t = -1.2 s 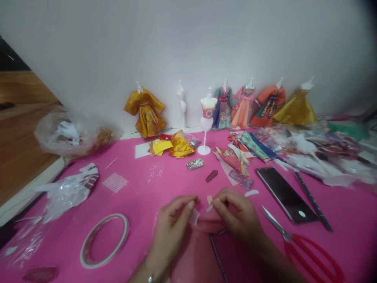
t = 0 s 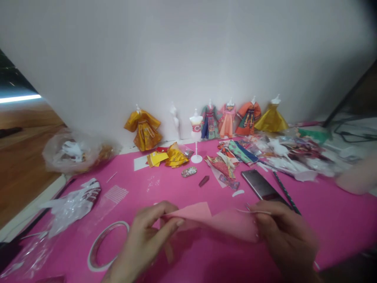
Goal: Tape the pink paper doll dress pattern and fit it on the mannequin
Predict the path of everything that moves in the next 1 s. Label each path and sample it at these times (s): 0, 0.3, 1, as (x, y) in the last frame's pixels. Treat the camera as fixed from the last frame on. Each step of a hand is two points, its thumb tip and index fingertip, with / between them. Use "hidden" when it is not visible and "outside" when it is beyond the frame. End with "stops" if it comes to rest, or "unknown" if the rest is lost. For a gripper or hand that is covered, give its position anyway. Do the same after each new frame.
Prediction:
pink paper doll dress pattern: (217, 222) (223, 259) (199, 244)
left hand: (179, 216)/(178, 226) (177, 241)/(176, 246) (186, 208)/(185, 211)
right hand: (257, 211)/(252, 217) (255, 210)/(251, 224) (230, 200)/(228, 196)

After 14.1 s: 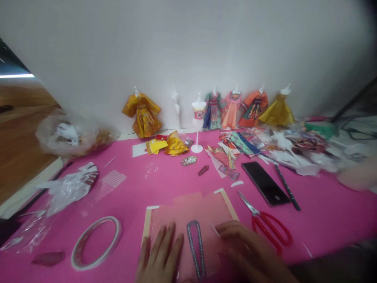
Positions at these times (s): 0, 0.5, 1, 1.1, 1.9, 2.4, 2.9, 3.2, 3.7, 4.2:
small white tape strip: (216, 231) (191, 206) (167, 205) (165, 205) (164, 205) (160, 207) stops
left hand: (181, 272)/(183, 236) (178, 262)/(177, 228) (167, 245)/(167, 226) (167, 240)/(166, 226) (165, 232)/(165, 225) (165, 230)/(166, 225) (165, 232)/(167, 226) (166, 233)/(166, 227) (166, 232)/(166, 223) (167, 232)/(166, 223)
right hand: (230, 249)/(222, 238) (206, 213)/(198, 213) (180, 204)/(173, 214) (177, 203)/(169, 214) (176, 203)/(167, 214) (172, 202)/(164, 217) (174, 203)/(166, 221) (173, 204)/(169, 224) stops

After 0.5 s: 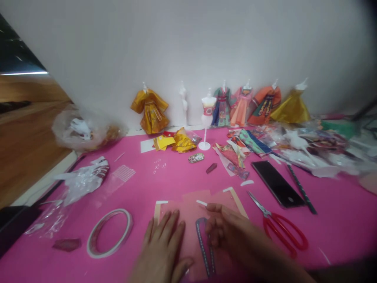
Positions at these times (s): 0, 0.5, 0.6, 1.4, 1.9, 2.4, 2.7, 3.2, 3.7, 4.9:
small white tape strip: (201, 203) (177, 201) (174, 201) stops
left hand: (186, 257)/(185, 224) (176, 240)/(175, 221) (176, 235)/(175, 221) (175, 227)/(175, 220) (175, 226)/(175, 220) (175, 227)/(176, 222) (176, 228)/(175, 222) (176, 227)/(175, 219) (177, 227)/(175, 219) (176, 234)/(176, 219)
right hand: (217, 211)/(207, 211) (190, 200)/(182, 210) (187, 199)/(178, 210) (185, 199)/(176, 210) (181, 198)/(173, 213) (183, 199)/(176, 216) (182, 200)/(179, 220) (184, 199)/(182, 220) (184, 198)/(181, 220) (186, 196)/(178, 214)

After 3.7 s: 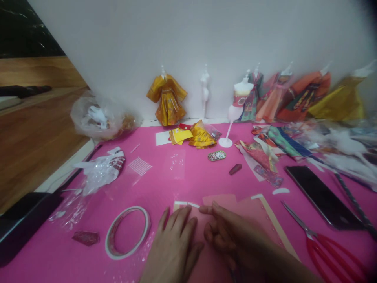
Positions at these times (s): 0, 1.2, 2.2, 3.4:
right hand: (210, 202)/(208, 229) (212, 201)/(202, 220) (216, 200)/(201, 213) unknown

